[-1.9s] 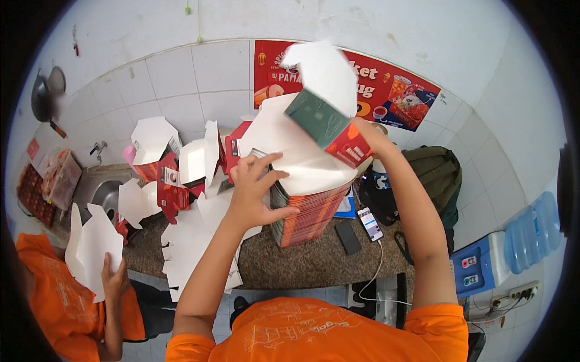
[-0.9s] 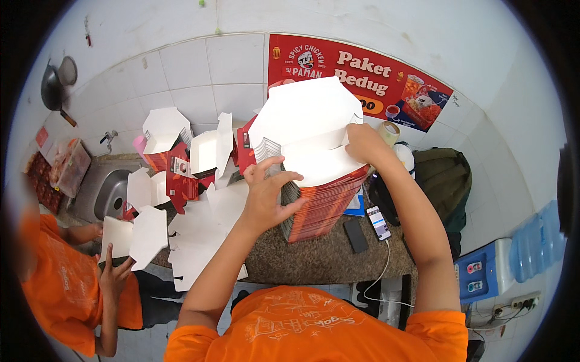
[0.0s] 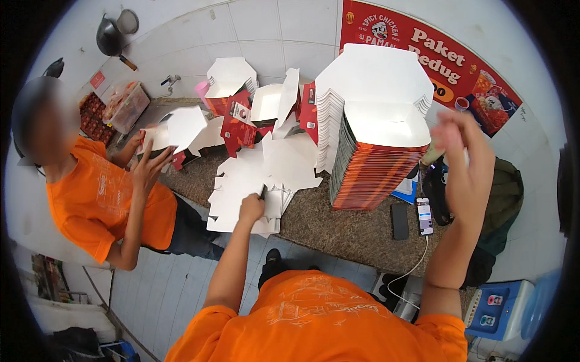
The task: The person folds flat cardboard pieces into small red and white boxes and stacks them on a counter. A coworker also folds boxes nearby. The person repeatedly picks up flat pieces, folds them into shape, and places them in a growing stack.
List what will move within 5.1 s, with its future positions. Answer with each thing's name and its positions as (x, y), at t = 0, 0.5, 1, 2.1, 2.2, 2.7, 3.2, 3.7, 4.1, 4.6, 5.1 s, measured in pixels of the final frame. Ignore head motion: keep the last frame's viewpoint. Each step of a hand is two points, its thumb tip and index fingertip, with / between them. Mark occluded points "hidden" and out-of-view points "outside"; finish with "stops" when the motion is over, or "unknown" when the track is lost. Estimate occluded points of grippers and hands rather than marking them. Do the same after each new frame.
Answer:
red and white takeaway box: (246, 195) (258, 219) (258, 237) (272, 253) (270, 248) (251, 251) (234, 253) (280, 269) (276, 289) (315, 252) (420, 64)
left hand: (261, 199)/(257, 202) (255, 221)/(252, 213) (264, 250)/(262, 237) (250, 268)/(221, 257) (245, 267)/(215, 256) (247, 259)/(243, 247) (235, 251)/(243, 248) (281, 277)/(273, 268) (292, 292)/(283, 268) (327, 291)/(321, 282) (361, 165)/(354, 112)
right hand: (436, 128)/(434, 121) (264, 254)/(260, 226) (275, 255)/(269, 232) (309, 259)/(310, 228) (311, 249)/(315, 219) (275, 261)/(285, 239) (265, 276)/(269, 271) (292, 246)/(290, 231) (299, 286)/(304, 281) (331, 212)/(320, 209) (431, 88)/(424, 92)

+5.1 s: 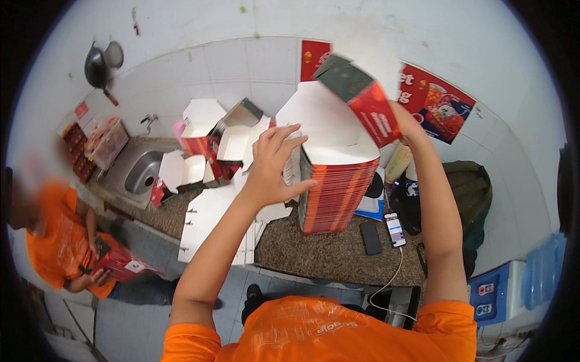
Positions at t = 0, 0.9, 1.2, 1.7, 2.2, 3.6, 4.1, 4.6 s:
red and white takeaway box: (360, 91) (335, 127) (335, 128) (335, 127) (340, 130) (337, 126) stops
red and white takeaway box: (211, 226) (211, 226) (211, 226) (211, 226) (211, 226) (220, 253) (225, 254) (281, 285)
left hand: (316, 184)/(305, 140) (308, 180)/(299, 168) (310, 181)/(299, 169) (309, 180)/(305, 156) (304, 178)/(296, 150) (229, 245)/(231, 239) (252, 265)/(244, 257) (262, 293)/(254, 279)
right hand: (375, 110)/(370, 114) (371, 138)/(368, 129) (367, 138)/(362, 123) (372, 136)/(367, 127) (360, 138)/(369, 138) (245, 273)/(230, 241) (250, 278)/(240, 241) (281, 291)/(269, 277)

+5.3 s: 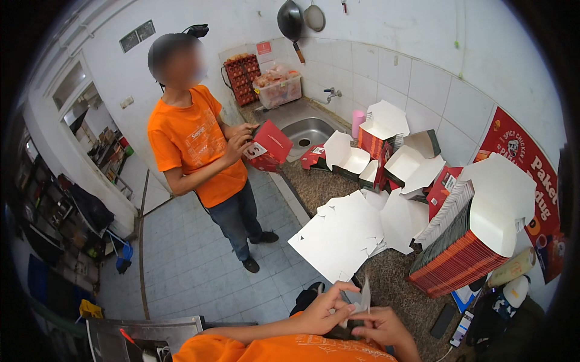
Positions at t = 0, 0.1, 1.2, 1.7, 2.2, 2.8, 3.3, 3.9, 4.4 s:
red and white takeaway box: (355, 312) (353, 313) (357, 312) (373, 288) (373, 281) (408, 274) (359, 240) (347, 246) (375, 291)
left hand: (352, 311)/(357, 291) (352, 310)/(355, 292) (337, 313)/(334, 303) (346, 286)/(344, 267) (347, 275)/(350, 257) (319, 266)/(313, 240) (327, 246)/(333, 242) (329, 251)/(336, 248) (352, 309)/(359, 302)
right hand: (353, 335)/(350, 318) (350, 336)/(349, 317) (350, 327)/(353, 308) (355, 315)/(378, 280) (375, 290)/(383, 267) (408, 294)/(415, 276) (340, 305)/(352, 301) (354, 287)/(361, 281) (380, 295)/(390, 276)

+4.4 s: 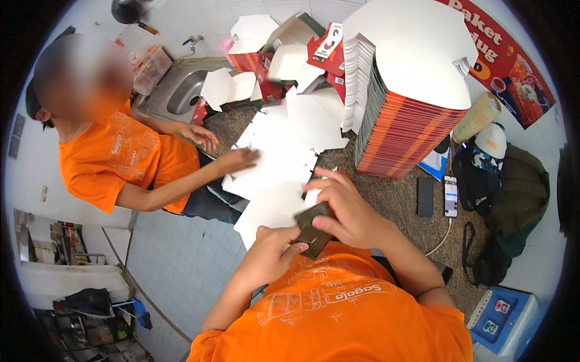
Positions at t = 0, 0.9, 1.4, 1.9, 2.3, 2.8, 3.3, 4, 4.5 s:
red and white takeaway box: (299, 224) (303, 212) (295, 197) (456, 37) (386, 33) (405, 60) (419, 76) (397, 2) (385, 17)
left hand: (302, 245)/(304, 234) (335, 248)/(304, 203) (294, 269)/(252, 205) (428, 161)/(378, 13) (426, 134)/(393, 27) (418, 107)/(396, 20) (420, 89)/(405, 25) (430, 95)/(430, 54) (434, 85)/(428, 34)
right hand: (316, 220)/(313, 194) (317, 212)/(312, 187) (378, 209)/(376, 172) (465, 61)/(467, 48) (465, 50)/(445, 43) (474, 53)/(457, 63) (473, 50)/(459, 68) (438, 21)/(451, 43) (439, 12)/(435, 6)

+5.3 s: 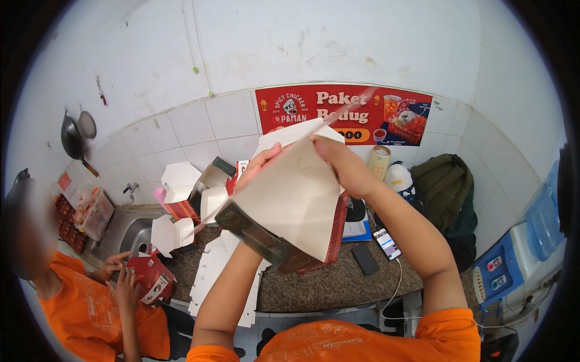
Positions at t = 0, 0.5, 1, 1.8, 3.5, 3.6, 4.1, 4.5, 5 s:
red and white takeaway box: (285, 199) (305, 130) (303, 157) (307, 165) hidden hidden hidden hidden (300, 163)
left hand: (301, 189)/(280, 157) (290, 222)/(279, 196) (299, 218)/(276, 201) (303, 219)/(296, 201) unknown
right hand: (307, 150)/(295, 145) (321, 153)/(328, 145) (335, 170)/(337, 155) (323, 166)/(340, 158) (238, 319)/(236, 308) (232, 329)/(230, 319) (213, 334)/(211, 328) (228, 332)/(228, 329) (230, 289)/(231, 286)

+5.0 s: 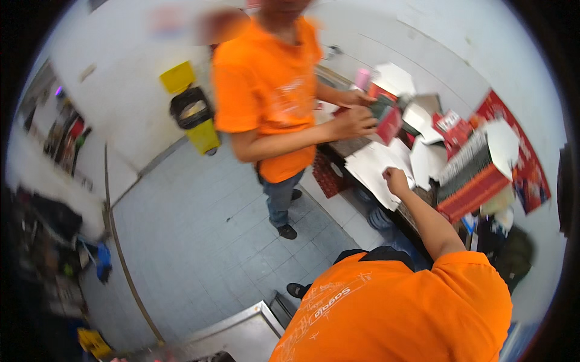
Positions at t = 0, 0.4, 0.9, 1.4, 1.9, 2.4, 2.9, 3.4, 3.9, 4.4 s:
red and white cardboard box blank: (376, 170) (371, 175) (377, 171) (369, 168) (370, 167) (384, 149) (410, 228) (420, 215) (406, 207) (408, 183)
left hand: outside (326, 231)/(322, 225) (367, 206)/(360, 204) (363, 198)/(359, 186) (369, 203)/(361, 181) (371, 200)/(362, 179) (387, 224)/(387, 221) (417, 200)/(421, 199) (417, 191)/(417, 188) (422, 183)/(421, 180)
right hand: (384, 175)/(384, 175) (367, 197)/(372, 183) (401, 170)/(399, 169) (370, 197)/(376, 181) (381, 188)/(383, 185) (401, 168)/(398, 168) (460, 218)/(460, 215) (422, 239)/(435, 232) (451, 203)/(445, 206) (444, 200)/(451, 199)

